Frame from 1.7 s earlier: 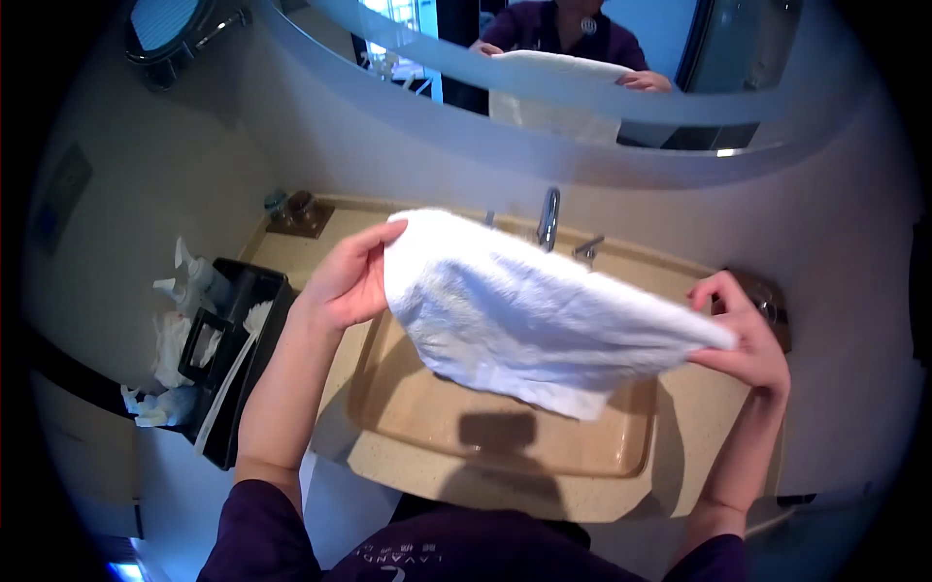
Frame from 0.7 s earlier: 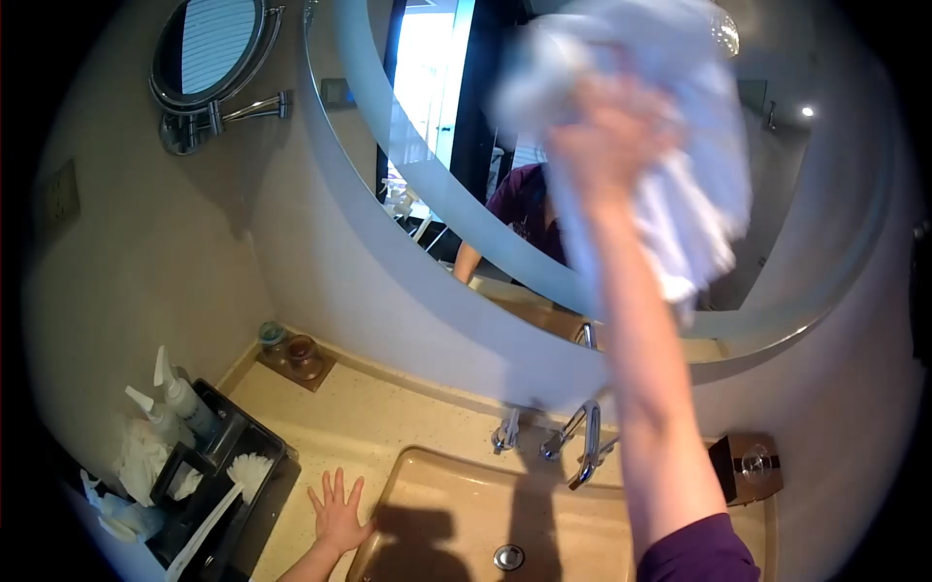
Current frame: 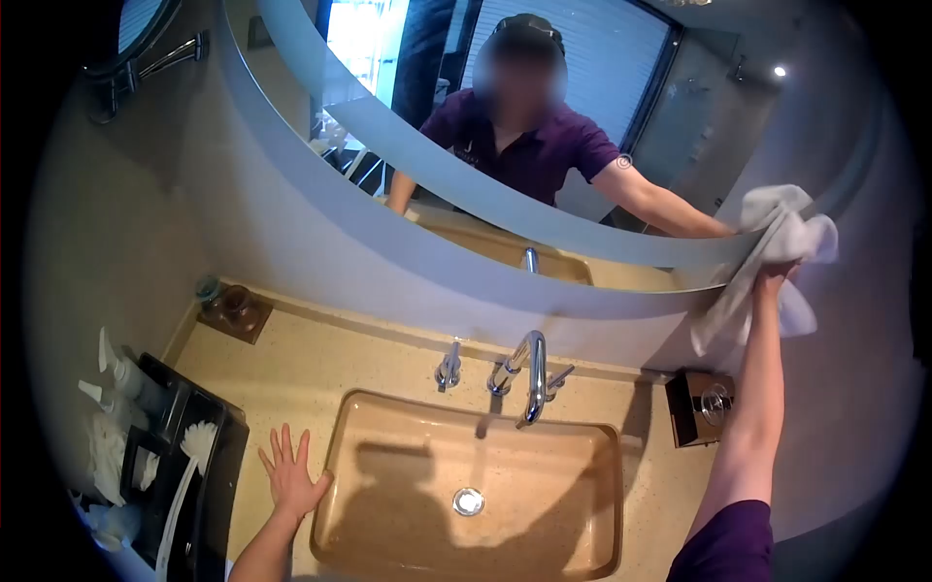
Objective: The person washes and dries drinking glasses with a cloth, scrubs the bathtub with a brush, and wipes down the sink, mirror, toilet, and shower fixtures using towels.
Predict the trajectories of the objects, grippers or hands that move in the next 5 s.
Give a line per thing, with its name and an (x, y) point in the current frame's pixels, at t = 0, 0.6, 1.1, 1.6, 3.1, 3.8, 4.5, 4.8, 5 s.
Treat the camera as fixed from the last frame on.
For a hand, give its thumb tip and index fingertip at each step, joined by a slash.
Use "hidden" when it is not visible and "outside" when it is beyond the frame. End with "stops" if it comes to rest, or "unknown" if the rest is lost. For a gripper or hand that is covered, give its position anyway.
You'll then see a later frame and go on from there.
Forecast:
small white cleaning towel: (772, 255) (537, 276) (661, 415) (627, 440) outside (788, 548) (791, 470) (765, 467) (769, 496)
left hand: (329, 480)/(304, 436) (329, 480)/(308, 436) (327, 476)/(311, 433) (328, 475)/(312, 435) outside (735, 534)/(729, 534) (763, 496)/(756, 489) stops
right hand: (783, 224)/(802, 231) (524, 305)/(498, 272) (650, 409)/(659, 388) (619, 438)/(624, 421) outside (796, 542)/(787, 544) (793, 465)/(796, 470) (766, 475)/(768, 471) (772, 500)/(770, 496)

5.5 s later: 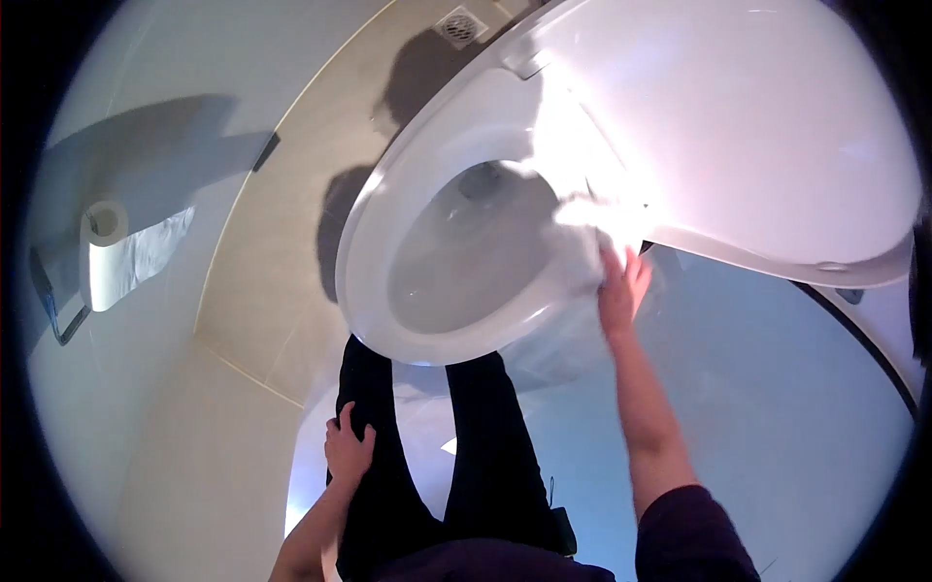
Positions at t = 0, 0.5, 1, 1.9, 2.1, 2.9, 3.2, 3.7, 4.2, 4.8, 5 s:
small white cleaning towel: (597, 240) (887, 282) (679, 106) (491, 98) (481, 216) (616, 325) (756, 363) (576, 83) (552, 93) (643, 193) (666, 287)
white toilet lid: (750, 124) (750, 124) (750, 124) (750, 124) (750, 124) (768, 154) (587, 345) (464, 237) (461, 243) (505, 289) (612, 327)
right hand: (612, 273)/(605, 250) (836, 296)/(868, 286) (667, 129)/(687, 87) (466, 76)/(489, 60) (549, 213)/(551, 183) (639, 343)/(655, 305) (751, 370)/(725, 348) (582, 127)/(596, 128) (553, 122)/(564, 88) (642, 207)/(646, 209) (680, 263)/(651, 265)

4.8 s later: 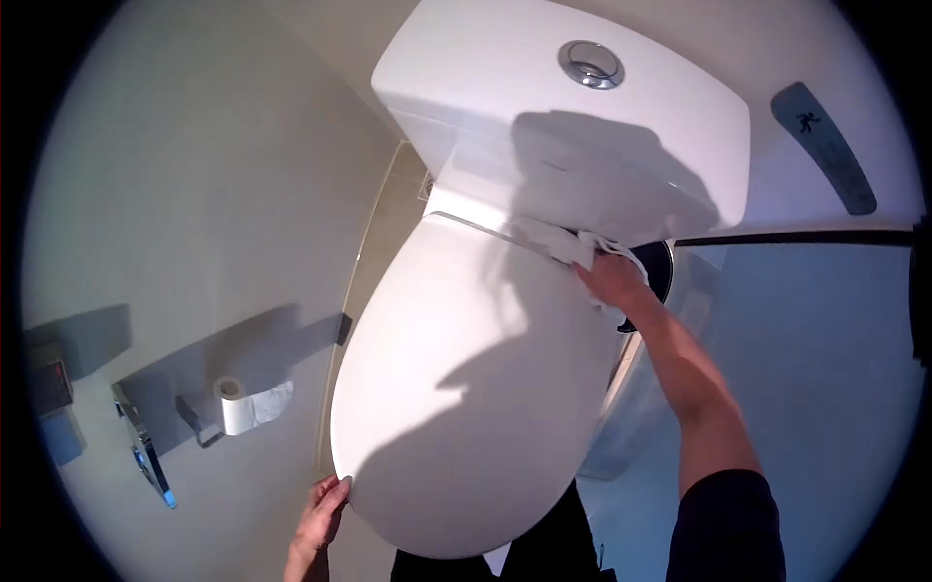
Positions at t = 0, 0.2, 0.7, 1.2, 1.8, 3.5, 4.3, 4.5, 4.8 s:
small white cleaning towel: (580, 255) (645, 324) (426, 281) (545, 346) (558, 416) (666, 300) (575, 400) (453, 92) (392, 213)
white toilet lid: (473, 386) (465, 394) (448, 281) stops
white toilet seat ring: (484, 357) (484, 357) (484, 357) (484, 357) (628, 194) (569, 215) stops
left hand: (343, 482)/(352, 475) (299, 445)/(333, 435) (324, 374)/(342, 372) (374, 474)/(379, 475) (417, 234)/(373, 177) (410, 512)/(407, 507) stops
right hand: (578, 269)/(598, 263) (639, 297)/(628, 310) (408, 289)/(426, 268) (545, 389)/(533, 363) (561, 423)/(557, 403) (676, 375)/(602, 303) (570, 417)/(668, 342) (416, 135)/(419, 33) (421, 253)/(387, 228)

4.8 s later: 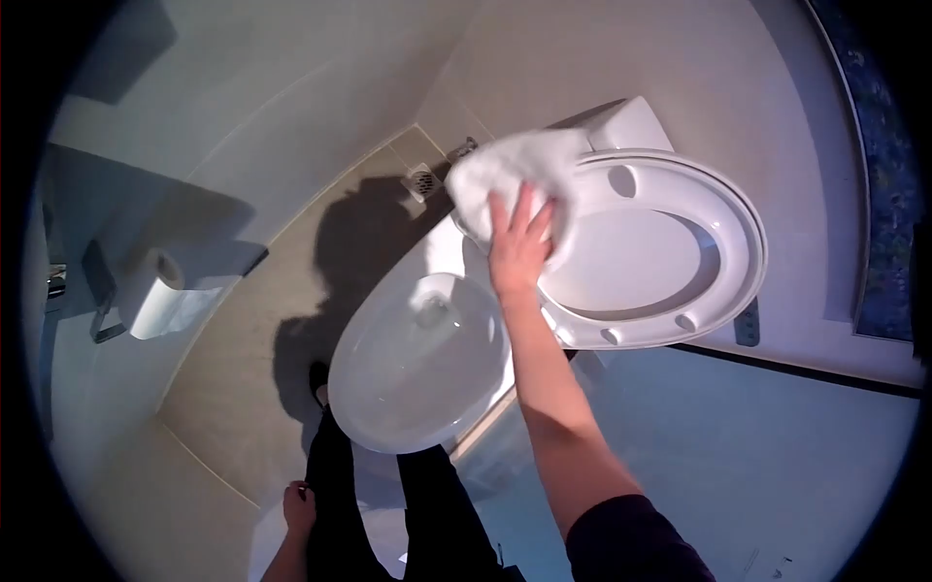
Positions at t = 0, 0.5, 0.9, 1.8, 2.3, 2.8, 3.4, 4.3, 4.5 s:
small white cleaning towel: (517, 186) (494, 459) outside outside outside outside outside outside outside
white rectangular bath mat: hidden hidden (470, 560) (470, 560) (470, 560) (468, 558) outside outside outside
left hand: (309, 492)/(305, 486) (296, 480)/(291, 473) (346, 518)/(345, 504) outside outside outside outside outside outside
right hand: (514, 228)/(505, 194) (522, 453)/(517, 429) outside/(433, 580) outside outside outside/(446, 581) outside outside outside

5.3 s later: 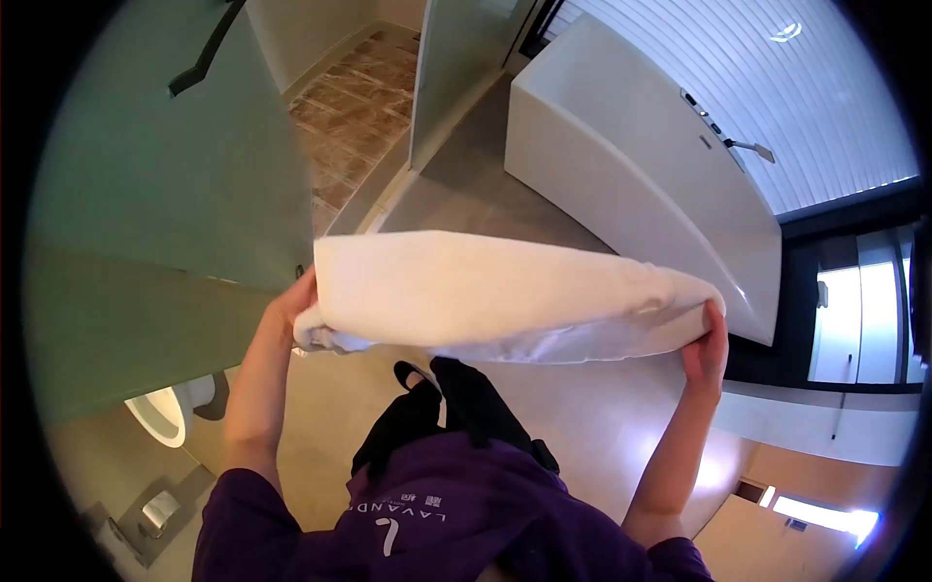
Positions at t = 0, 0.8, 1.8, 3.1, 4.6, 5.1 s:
small white cleaning towel: (326, 338) (346, 321) (332, 315) (315, 412) (262, 100) (340, 27)
white rectangular bath mat: (510, 295) (493, 296) (465, 325) (422, 263) outside (236, 19)
left hand: (324, 249)/(361, 269) (347, 289)/(352, 296) (322, 304)/(330, 288) (310, 389)/(313, 378) (283, 72)/(288, 62) outside
right hand: (713, 305)/(700, 292) (653, 337)/(649, 344) (621, 343)/(625, 337) (427, 225)/(417, 223) unknown

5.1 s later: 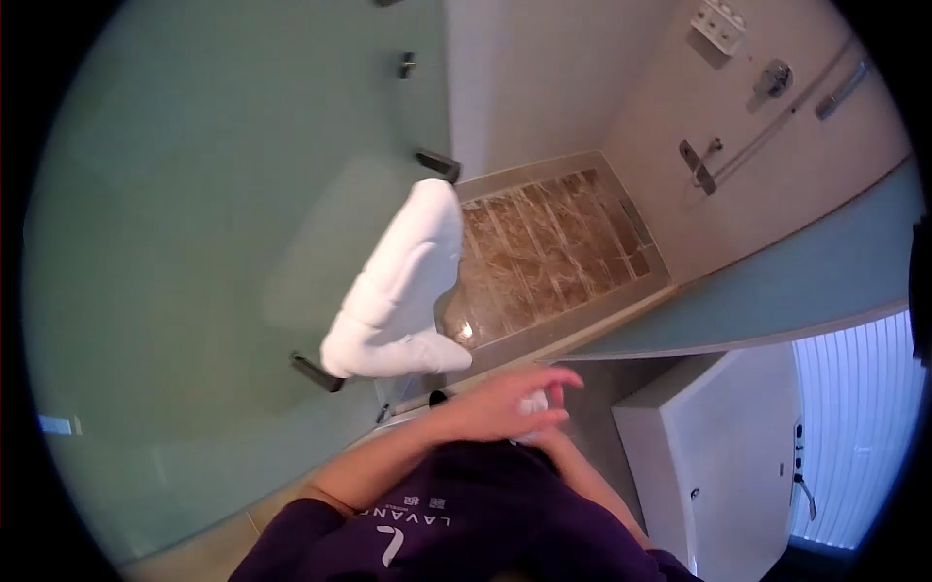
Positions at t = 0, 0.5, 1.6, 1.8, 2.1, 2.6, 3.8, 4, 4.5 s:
small white cleaning towel: (534, 407) (582, 313) (702, 130) (712, 123) (792, 74) (756, 112) (748, 74) (736, 94) (761, 95)
white rectangular bath mat: (400, 291) (433, 261) hidden hidden hidden hidden hidden hidden hidden
frosted glass shower door: (320, 247) (360, 196) hidden hidden hidden hidden hidden hidden hidden
left hand: (551, 404)/(559, 372) (436, 239)/(431, 192) (680, 107)/(684, 108) (694, 90)/(694, 84) (663, 92)/(660, 91) (661, 74)/(661, 74) (672, 78)/(674, 82) (664, 75)/(664, 77) (670, 87)/(673, 90)
right hand: (488, 428)/(487, 393) (579, 306)/(574, 305) (715, 149)/(708, 149) (738, 129)/(727, 128) (787, 71)/(794, 70) (759, 112)/(765, 112) (750, 72)/(757, 73) (729, 94)/(736, 92) (770, 98)/(774, 100)

